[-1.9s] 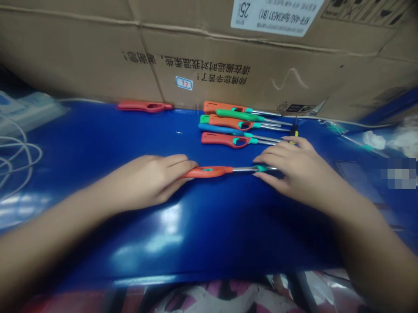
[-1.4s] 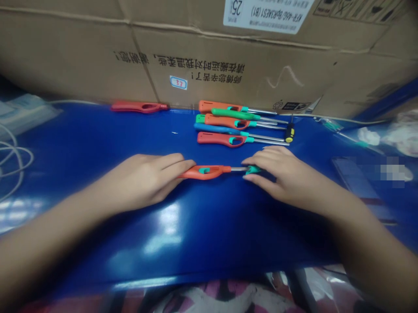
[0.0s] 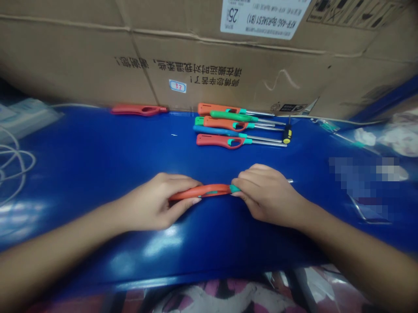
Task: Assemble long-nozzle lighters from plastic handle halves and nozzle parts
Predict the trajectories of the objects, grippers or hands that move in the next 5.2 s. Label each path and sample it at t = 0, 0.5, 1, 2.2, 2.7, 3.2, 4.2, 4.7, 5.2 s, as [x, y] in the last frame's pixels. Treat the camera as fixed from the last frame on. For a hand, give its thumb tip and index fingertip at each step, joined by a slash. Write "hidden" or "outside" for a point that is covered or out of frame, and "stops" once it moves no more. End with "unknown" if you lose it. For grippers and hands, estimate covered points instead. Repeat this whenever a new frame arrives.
orange long-nozzle lighter: [214, 190] [216, 177] [217, 175] [214, 174] [221, 173] stops
black and yellow screwdriver: [287, 133] [287, 133] [287, 133] [287, 133] [293, 132] [320, 95] [181, 128] stops
left hand: [200, 199]/[203, 199] [199, 186]/[202, 171] [197, 180]/[190, 181] [196, 180]/[192, 169] [190, 177]/[192, 169] [190, 180]/[193, 170] [161, 148]/[170, 133] stops
right hand: [234, 191]/[233, 190] [239, 177]/[237, 176] [241, 175]/[237, 172] [254, 149]/[252, 141] [282, 132]/[287, 128] [309, 102]/[316, 85] [181, 133]/[183, 125] stops

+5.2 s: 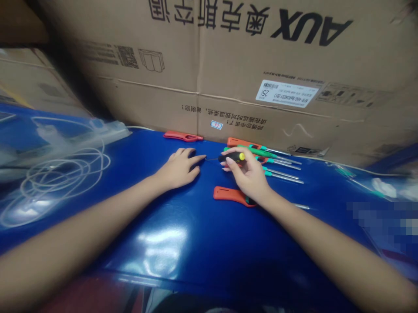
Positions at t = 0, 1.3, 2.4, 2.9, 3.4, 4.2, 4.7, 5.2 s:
orange long-nozzle lighter: [244, 197] [244, 197] [244, 197] [244, 197] [244, 197] [244, 197] [244, 197] [263, 213]
black and yellow screwdriver: [231, 157] [274, 182] [275, 188] [275, 188] [275, 188] [278, 192] [280, 189] [301, 185]
left hand: [198, 167]/[205, 156] [232, 199]/[238, 188] [231, 204]/[233, 204] [231, 205]/[232, 206] [230, 206]/[232, 206] [233, 210]/[234, 211] [237, 212]/[239, 197] [238, 217]/[246, 203]
right hand: [227, 160]/[227, 154] [288, 173]/[282, 175] [287, 180]/[283, 180] [286, 182]/[283, 181] [286, 183]/[285, 180] [288, 188]/[285, 181] [277, 195]/[296, 169] [296, 187]/[326, 160]

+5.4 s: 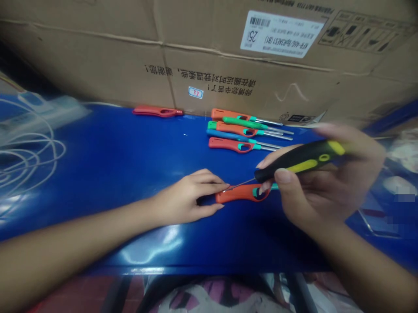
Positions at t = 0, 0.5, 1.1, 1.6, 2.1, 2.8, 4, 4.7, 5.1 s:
orange long-nozzle lighter: [252, 192] [249, 194] [247, 195] [261, 195] [263, 196] [261, 197] [263, 196] [264, 195] [262, 199]
black and yellow screwdriver: [281, 166] [263, 176] [257, 181] [253, 166] [266, 174] [264, 177] [265, 174] [266, 172] [271, 181]
left hand: [222, 206]/[235, 191] [222, 208]/[234, 191] [221, 208]/[233, 191] [232, 209]/[240, 197] [235, 208]/[247, 195] [234, 207]/[250, 197] [235, 208]/[248, 199] [235, 208]/[250, 196] [236, 209]/[250, 200]
right hand: [272, 172]/[319, 126] [253, 188]/[282, 150] [247, 192]/[271, 157] [254, 171]/[238, 141] [261, 175]/[262, 160] [257, 183]/[252, 168] [283, 174]/[261, 137] [283, 177]/[252, 160] [268, 181]/[252, 165]

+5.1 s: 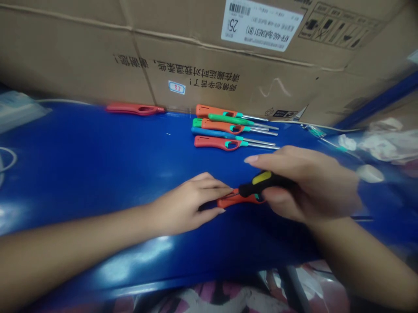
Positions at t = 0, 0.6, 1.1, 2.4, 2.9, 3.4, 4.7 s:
orange long-nozzle lighter: [251, 198] [246, 198] [252, 198] [251, 199] [250, 196] [239, 200] [244, 198]
black and yellow screwdriver: [257, 183] [255, 178] [257, 185] [258, 179] [248, 177] [248, 186] [246, 179]
right hand: [254, 183]/[236, 166] [246, 188]/[242, 164] [256, 189]/[238, 171] [251, 189]/[239, 164] [253, 189]/[227, 156] [252, 197]/[237, 172] [259, 193]/[230, 166]

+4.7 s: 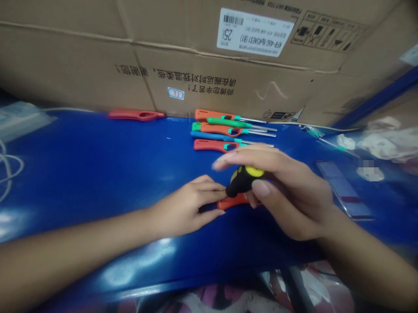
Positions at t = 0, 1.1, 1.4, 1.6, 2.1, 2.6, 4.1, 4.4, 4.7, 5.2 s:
orange long-nozzle lighter: [243, 199] [231, 202] [249, 200] [251, 196] [230, 205] [243, 202] [240, 200] [234, 203] [238, 202] [252, 195]
black and yellow screwdriver: [240, 181] [247, 188] [245, 187] [246, 177] [245, 195] [250, 191] [252, 179] [246, 192] [245, 193] [270, 162]
right hand: [254, 194]/[225, 169] [245, 202]/[230, 177] [256, 195]/[233, 174] [249, 183]/[227, 154] [249, 204]/[230, 186] [243, 208]/[230, 181] [238, 191]/[234, 170] [243, 207]/[232, 188] [264, 199]/[229, 188] [253, 174]/[251, 126]

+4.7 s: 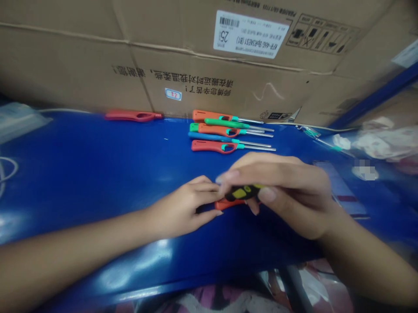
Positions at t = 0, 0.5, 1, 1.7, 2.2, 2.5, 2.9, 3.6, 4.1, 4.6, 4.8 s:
orange long-nozzle lighter: [235, 203] [249, 196] [246, 194] [239, 153] [228, 116] stops
black and yellow screwdriver: [240, 193] [264, 162] [282, 143] [303, 144] [289, 150] [285, 152] [286, 151] [289, 128] [297, 132] hidden hidden
red lighter handle without nozzle: [133, 116] [133, 116] [133, 116] [133, 116] [133, 116] [133, 116] [133, 116] [133, 116] [133, 116] [125, 102] [118, 106]
left hand: [223, 212]/[232, 205] [221, 210]/[234, 198] [220, 206]/[229, 188] [226, 157]/[234, 151] [216, 116]/[221, 113] [216, 113]/[220, 112] [220, 116]/[223, 114] [190, 110]/[190, 105] [141, 127]/[137, 117] [127, 124]/[128, 120] [123, 124]/[124, 119]
right hand: [258, 199]/[224, 189] [248, 174]/[246, 127] [289, 130]/[284, 140] [324, 127]/[318, 136] [308, 136]/[304, 141] [304, 138]/[298, 143] [304, 137]/[297, 143] [291, 127]/[292, 120] [284, 137]/[289, 132] [288, 143]/[294, 137] [285, 144]/[287, 136]

